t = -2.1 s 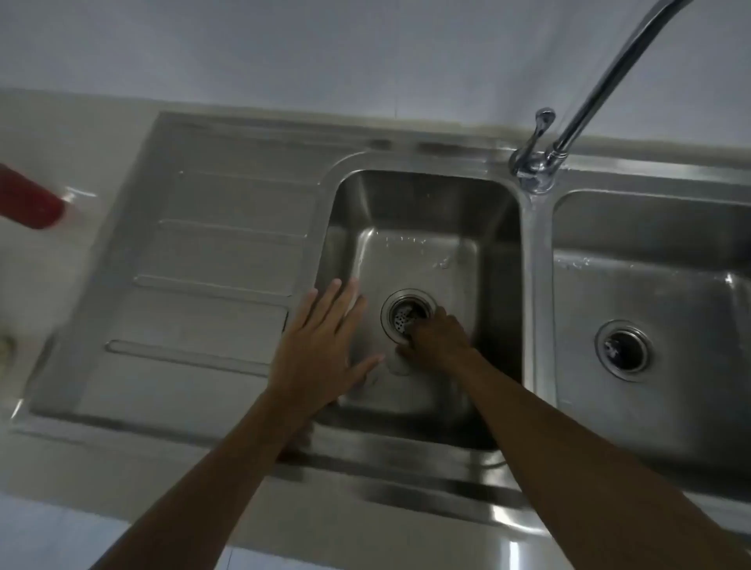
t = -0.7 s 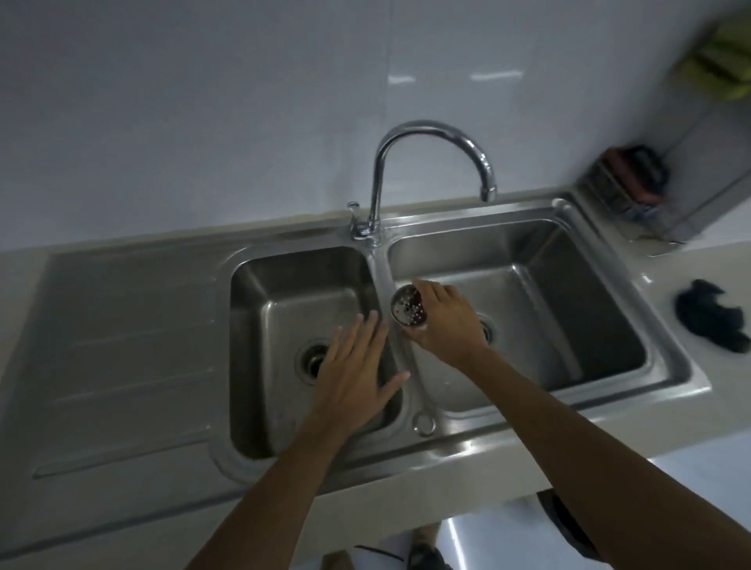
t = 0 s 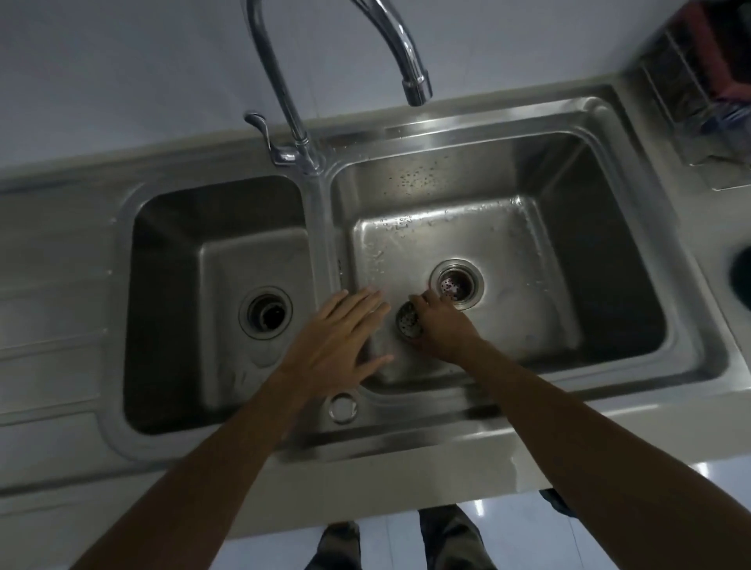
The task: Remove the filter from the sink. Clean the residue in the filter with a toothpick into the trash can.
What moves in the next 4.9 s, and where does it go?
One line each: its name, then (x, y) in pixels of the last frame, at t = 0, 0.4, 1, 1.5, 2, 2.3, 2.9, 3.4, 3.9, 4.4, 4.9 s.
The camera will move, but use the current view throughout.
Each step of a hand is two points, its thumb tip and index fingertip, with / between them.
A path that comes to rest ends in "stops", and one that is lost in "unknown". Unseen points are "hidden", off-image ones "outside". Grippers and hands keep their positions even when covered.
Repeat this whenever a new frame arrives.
perforated metal sink strainer: (455, 284) (455, 284) (455, 284) (456, 284) (460, 299) (457, 325) (459, 325) stops
thin red toothpick: hidden hidden (724, 161) (724, 161) (724, 161) (724, 161) (724, 161) (730, 162) (737, 162) (744, 163) outside
left hand: (389, 352)/(383, 301) (390, 351)/(383, 302) (396, 346)/(390, 297) (392, 344)/(389, 298) (394, 346)/(387, 299) (394, 346)/(386, 300) (393, 347)/(385, 298) (602, 293)/(592, 203) (741, 251)/(705, 166) (732, 278)/(691, 207) (713, 291)/(676, 220)
right hand: (410, 342)/(415, 299) (414, 345)/(412, 307) (457, 316)/(463, 285) (455, 311)/(460, 295) (461, 320)/(464, 277) (460, 345)/(462, 302) (461, 341)/(468, 296) (629, 271)/(693, 205) outside outside outside

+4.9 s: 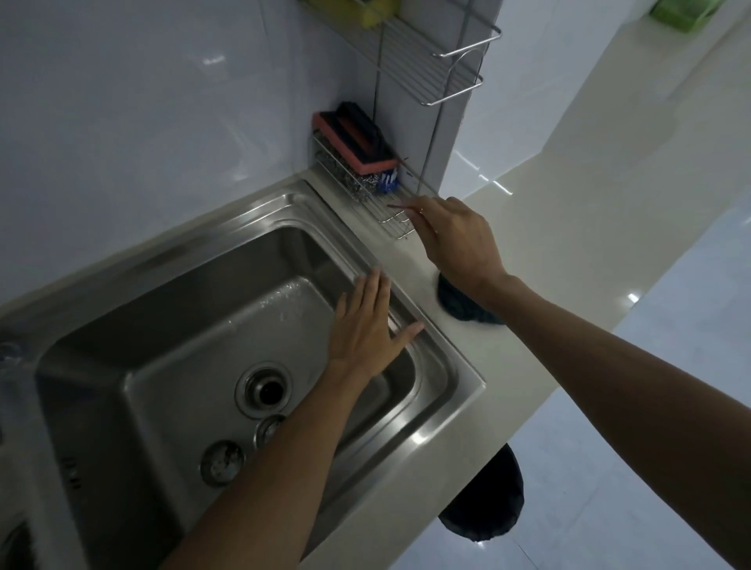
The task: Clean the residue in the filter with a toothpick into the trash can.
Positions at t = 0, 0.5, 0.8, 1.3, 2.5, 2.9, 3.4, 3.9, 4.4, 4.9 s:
perforated metal sink strainer: (222, 462) (222, 462) (231, 462) (238, 416) (522, 502) (484, 488) (471, 484) (467, 481) (460, 484) (460, 489)
thin red toothpick: (404, 207) (259, 349) (270, 354) (294, 364) (525, 502) (486, 491) (476, 487) (471, 494) (478, 493) (479, 496)
left hand: (422, 323)/(381, 273) (254, 449)/(216, 404) (240, 488)/(220, 433) (254, 448)/(227, 399) (538, 526)/(519, 486) (493, 510)/(484, 472) (479, 507)/(468, 468) (470, 503)/(469, 467) (466, 503)/(458, 476) (467, 507)/(460, 486)
right hand: (411, 208)/(409, 203) (254, 360)/(255, 353) (237, 397)/(245, 390) (290, 375)/(296, 369) (542, 511)/(539, 506) (500, 501)/(495, 493) (491, 496)/(486, 490) (484, 501)/(479, 496) (492, 500)/(490, 498) (490, 502)/(489, 500)

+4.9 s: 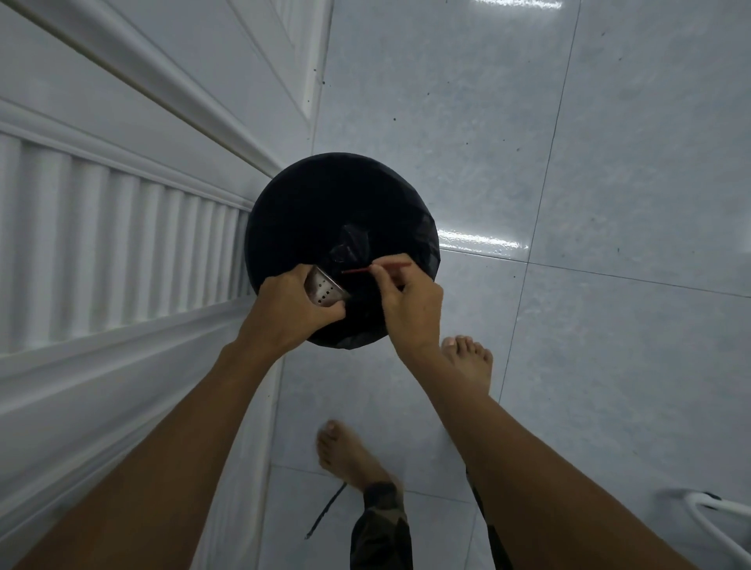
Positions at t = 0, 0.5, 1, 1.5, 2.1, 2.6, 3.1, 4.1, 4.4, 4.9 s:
perforated metal sink strainer: (325, 288) (328, 284) (321, 279) (322, 279) (319, 267) (322, 275) (329, 286) (325, 281) (322, 276) (333, 280)
thin red toothpick: (368, 268) (349, 276) (351, 272) (353, 265) (332, 271) (346, 277) (355, 288) (363, 260) (375, 254) (374, 262)
left hand: (347, 304)/(324, 283) (343, 306)/(325, 271) (337, 302)/(319, 261) (335, 304)/(319, 258) (338, 290)/(309, 245) (343, 296)/(315, 252) (344, 307)/(317, 267) (342, 295)/(319, 266) (339, 295)/(305, 252) (350, 307)/(319, 254)
right hand: (375, 268)/(374, 265) (356, 272)/(354, 270) (358, 269)/(356, 266) (366, 264)/(364, 258) (342, 268)/(339, 261) (355, 276)/(355, 274) (361, 286)/(358, 283) (374, 256)/(374, 253) (383, 250)/(383, 247) (383, 257)/(380, 253)

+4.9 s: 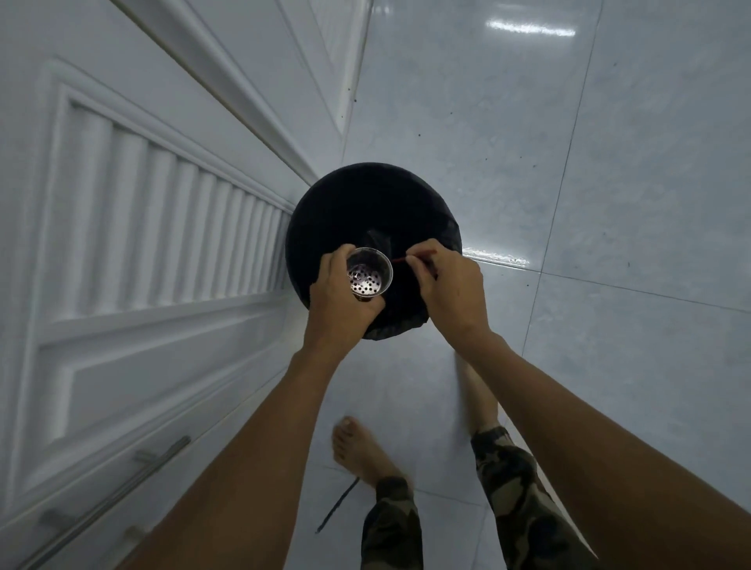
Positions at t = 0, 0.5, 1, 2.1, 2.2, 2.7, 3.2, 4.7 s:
perforated metal sink strainer: (367, 274) (354, 241) hidden outside outside outside hidden hidden
perforated metal sink strainer: hidden hidden outside outside outside outside hidden (374, 281)
thin red toothpick: (405, 259) (449, 207) hidden hidden hidden hidden hidden (409, 278)
left hand: (381, 300)/(355, 250) (408, 280)/(324, 189) unknown
right hand: (413, 254)/(411, 251) (469, 207)/(460, 205) unknown

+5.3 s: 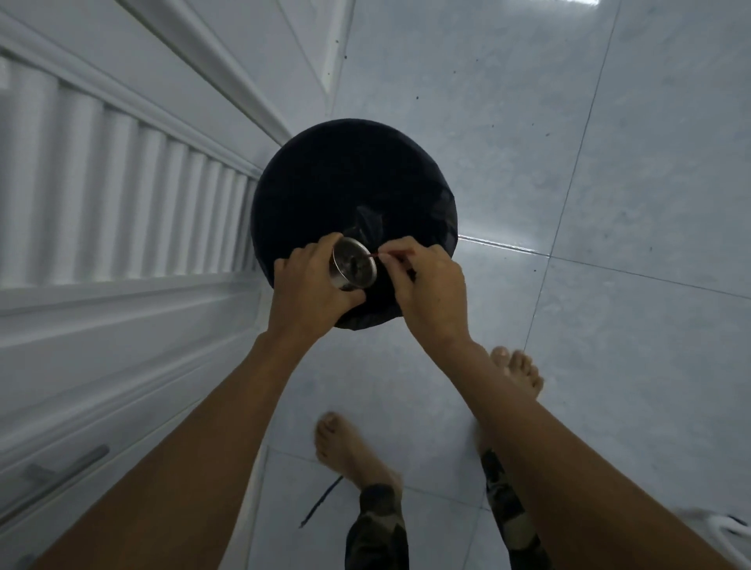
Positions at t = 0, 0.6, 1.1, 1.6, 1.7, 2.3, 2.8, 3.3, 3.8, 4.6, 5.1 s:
perforated metal sink strainer: (352, 263) (336, 256) (325, 251) (326, 264) (326, 263) (327, 257) (332, 251) (318, 253) (326, 254) (325, 252) (334, 242)
thin red toothpick: (374, 255) (377, 246) (366, 236) (367, 256) (377, 243) (374, 244) (363, 241) (373, 239) (368, 249) (355, 239) (351, 250)
left hand: (364, 291)/(339, 238) (360, 278)/(329, 237) (337, 281)/(327, 224) (345, 283)/(325, 237) (345, 282)/(324, 238) (347, 273)/(324, 235) (349, 274)/(329, 225) (339, 272)/(317, 224) (345, 266)/(327, 250) (341, 279)/(318, 233) (348, 268)/(328, 221)
right hand: (389, 253)/(384, 249) (380, 246)/(381, 242) (370, 235)/(370, 232) (366, 254)/(364, 252) (382, 241)/(382, 238) (377, 240)/(376, 238) (369, 235)/(367, 234) (382, 238)/(381, 235) (366, 248)/(364, 246) (366, 237)/(364, 232) (362, 247)/(361, 240)

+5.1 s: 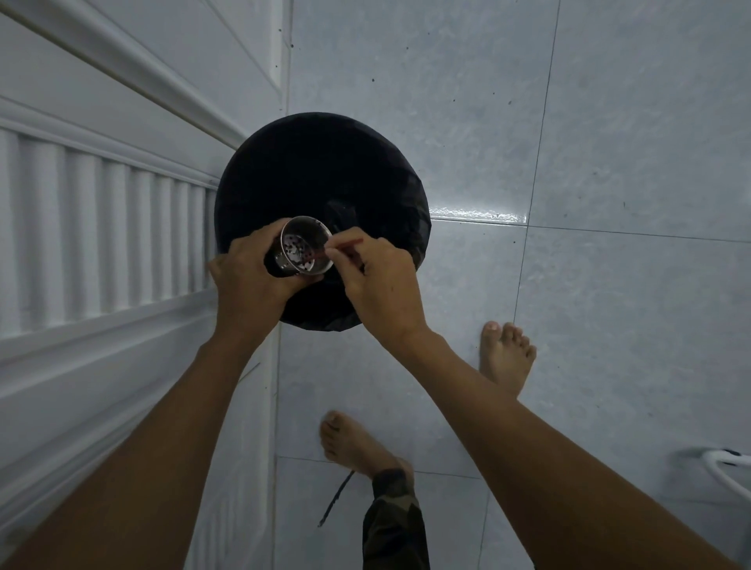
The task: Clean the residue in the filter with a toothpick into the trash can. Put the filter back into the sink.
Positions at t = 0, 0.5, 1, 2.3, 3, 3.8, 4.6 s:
perforated metal sink strainer: (304, 246) (305, 256) (305, 257) (186, 84) hidden hidden outside
thin red toothpick: (323, 251) (329, 245) (341, 251) outside hidden hidden hidden
left hand: (323, 269)/(296, 223) (326, 275)/(303, 234) (329, 262)/(300, 266) (300, 121)/(124, 26) unknown
right hand: (333, 247)/(332, 240) (337, 239)/(335, 237) (347, 250)/(345, 243) outside unknown

